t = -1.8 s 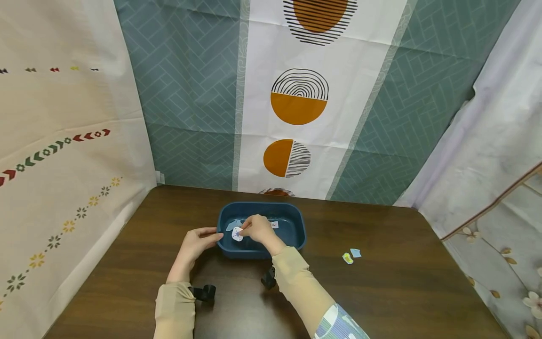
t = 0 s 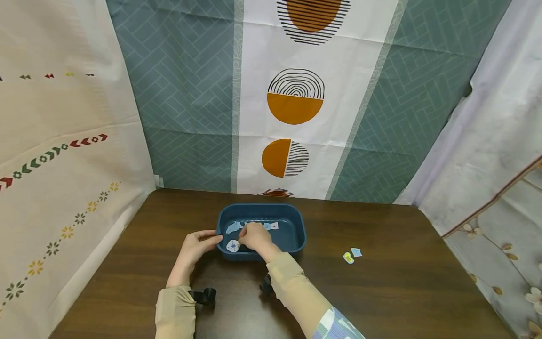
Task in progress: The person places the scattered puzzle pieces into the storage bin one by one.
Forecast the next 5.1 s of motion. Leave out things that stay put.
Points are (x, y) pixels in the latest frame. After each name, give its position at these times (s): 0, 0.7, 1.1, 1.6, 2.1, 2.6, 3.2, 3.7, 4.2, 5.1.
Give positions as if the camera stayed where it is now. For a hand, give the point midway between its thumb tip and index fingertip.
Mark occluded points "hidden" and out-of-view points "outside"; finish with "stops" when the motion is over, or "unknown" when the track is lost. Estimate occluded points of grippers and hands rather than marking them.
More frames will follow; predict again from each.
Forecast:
right hand: (236, 241) (251, 231) (270, 225) (301, 223) (327, 227) (341, 239) (346, 250) (352, 256) (353, 258) (357, 260)

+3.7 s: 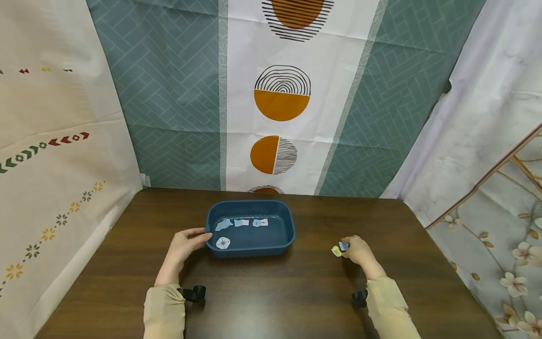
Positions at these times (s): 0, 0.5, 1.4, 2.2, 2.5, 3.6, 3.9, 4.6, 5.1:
light blue squarish puzzle piece: (344, 246) (344, 248) (346, 254) (333, 232) (319, 222) (261, 218) (251, 225) (242, 238) (241, 241)
right hand: (341, 249) (342, 251) (346, 253) (334, 231) (321, 220) (262, 215) (252, 222) (242, 235) (242, 237)

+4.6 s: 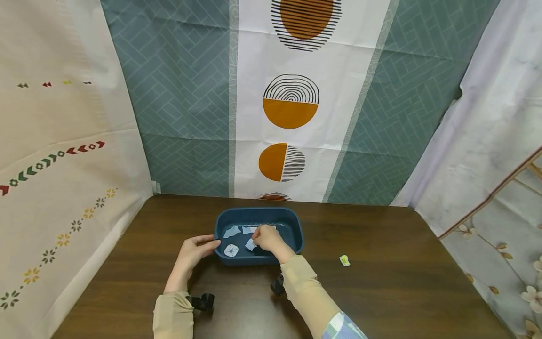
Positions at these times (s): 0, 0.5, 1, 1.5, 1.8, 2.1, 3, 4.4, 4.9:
right hand: (250, 242) (250, 244) (251, 242) (255, 237) (264, 232) (280, 228) (324, 243) (340, 260) (340, 260)

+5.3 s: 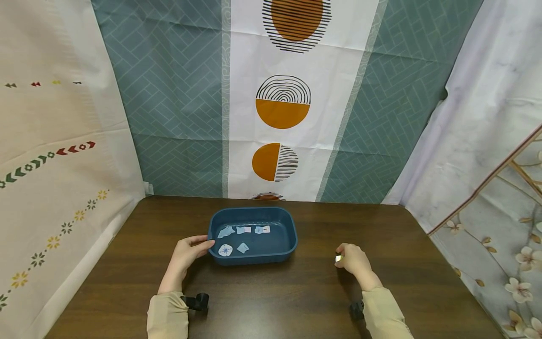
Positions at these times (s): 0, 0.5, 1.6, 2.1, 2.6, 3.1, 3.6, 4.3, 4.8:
yellow-green puzzle piece: (338, 258) (340, 262) (322, 237) (296, 225) (271, 232) (259, 240) (257, 245) stops
right hand: (335, 260) (338, 261) (322, 236) (296, 223) (270, 230) (258, 237) (256, 242) stops

